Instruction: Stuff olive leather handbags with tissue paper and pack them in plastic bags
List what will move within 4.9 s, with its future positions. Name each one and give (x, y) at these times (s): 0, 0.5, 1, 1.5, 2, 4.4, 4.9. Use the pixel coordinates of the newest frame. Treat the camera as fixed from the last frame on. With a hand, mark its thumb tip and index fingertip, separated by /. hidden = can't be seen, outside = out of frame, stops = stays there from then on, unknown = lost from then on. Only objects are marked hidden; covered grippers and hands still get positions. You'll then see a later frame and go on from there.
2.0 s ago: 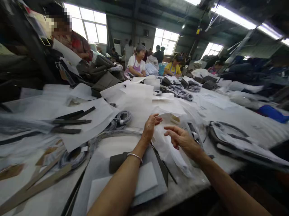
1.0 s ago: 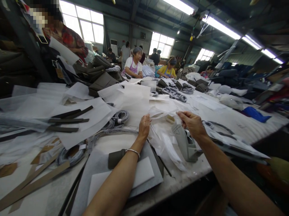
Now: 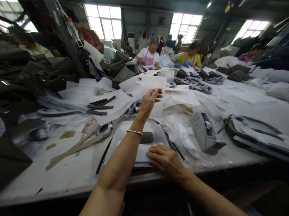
left hand: (158, 89)/(162, 91) (142, 162)/(146, 151) (141, 162)/(146, 152) (139, 163)/(146, 157) (144, 164)/(149, 155) (151, 167)/(156, 155) (147, 162)/(153, 155)
right hand: (150, 161)/(147, 156) (152, 163)/(149, 157) (161, 163)/(155, 156) (165, 162)/(162, 165) (161, 167)/(154, 156) outside unknown

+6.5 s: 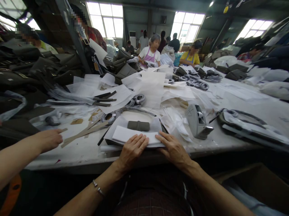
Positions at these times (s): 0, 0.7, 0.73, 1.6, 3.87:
right hand: (162, 146)/(156, 135) (160, 144)/(152, 139) (159, 145)/(151, 139) (153, 141)/(149, 135) outside

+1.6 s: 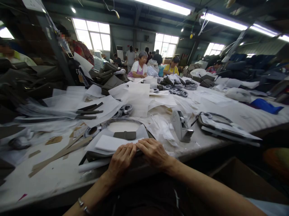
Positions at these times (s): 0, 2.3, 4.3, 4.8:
olive handbag with white padding sheets: (120, 142) (121, 144) (113, 140) (116, 145)
white foam roll: (100, 163) (100, 165) (82, 158) (86, 161)
translucent plastic strip: hidden (136, 209) (118, 153) (129, 159)
left hand: (132, 152)/(136, 146) (132, 156)/(137, 149) (112, 156)/(117, 146) (119, 156)/(126, 148)
right hand: (141, 152)/(137, 146) outside unknown

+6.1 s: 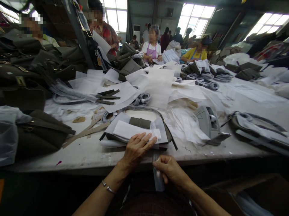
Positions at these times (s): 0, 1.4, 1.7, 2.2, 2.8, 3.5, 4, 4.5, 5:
translucent plastic strip: (157, 162) (156, 138) (155, 146) (154, 134) (155, 137) (156, 134) stops
left hand: (148, 145)/(156, 139) (148, 149)/(154, 146) (149, 147)/(155, 146) (155, 154)/(156, 143) (153, 144)/(155, 142) (152, 137)/(152, 141) (157, 150)/(160, 143) (158, 151)/(160, 142) (155, 150)/(161, 143)
right hand: (152, 162)/(158, 169) (160, 153)/(155, 155) (155, 170)/(151, 177) (152, 148)/(152, 151) (160, 148)/(154, 137) (155, 136)/(156, 138) (157, 136)/(158, 137) (168, 127)/(168, 129) (228, 124)/(226, 129)

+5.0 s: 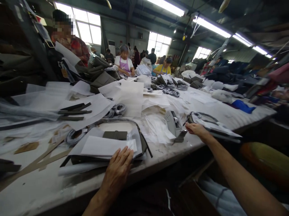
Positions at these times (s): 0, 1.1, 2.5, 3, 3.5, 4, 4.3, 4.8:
translucent plastic strip: (131, 145) (130, 146) (129, 148) (131, 148) (132, 148) (130, 143) (130, 143) (129, 139)
left hand: (129, 161)/(135, 152) (129, 161)/(135, 151) (129, 161)/(134, 151) (128, 161)/(134, 151) (128, 161)/(134, 151) (130, 161)/(135, 152) (130, 161)/(134, 152) (96, 154)/(96, 143)
right hand: (185, 123)/(185, 128) (183, 140)/(188, 142) (134, 146)/(129, 148) (131, 150)/(127, 150) (125, 150)/(127, 149) (127, 133)/(128, 130) (128, 134)/(128, 135) (120, 155)/(118, 145)

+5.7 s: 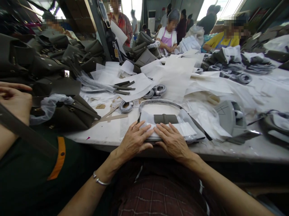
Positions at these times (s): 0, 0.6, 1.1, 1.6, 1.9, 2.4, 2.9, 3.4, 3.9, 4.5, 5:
olive handbag with white padding sheets: (167, 126) (167, 126) (166, 127) (168, 127) (167, 125) (158, 126) stops
translucent plastic strip: (186, 129) (185, 129) (186, 129) (187, 130) (188, 126) (178, 128) stops
left hand: (151, 144)/(154, 132) (146, 140)/(152, 132) (148, 144)/(153, 136) (149, 139)/(154, 132) (150, 138)/(155, 131) (139, 142)/(145, 135) (137, 137)/(144, 132) stops
right hand: (158, 141)/(154, 129) (158, 140)/(152, 130) (161, 139)/(152, 132) (156, 143)/(154, 130) (157, 137)/(154, 130) (147, 142)/(144, 135) (206, 120)/(205, 123) (183, 116)/(185, 116) (190, 121)/(188, 120) (200, 111)/(195, 109) (182, 108)/(179, 108)

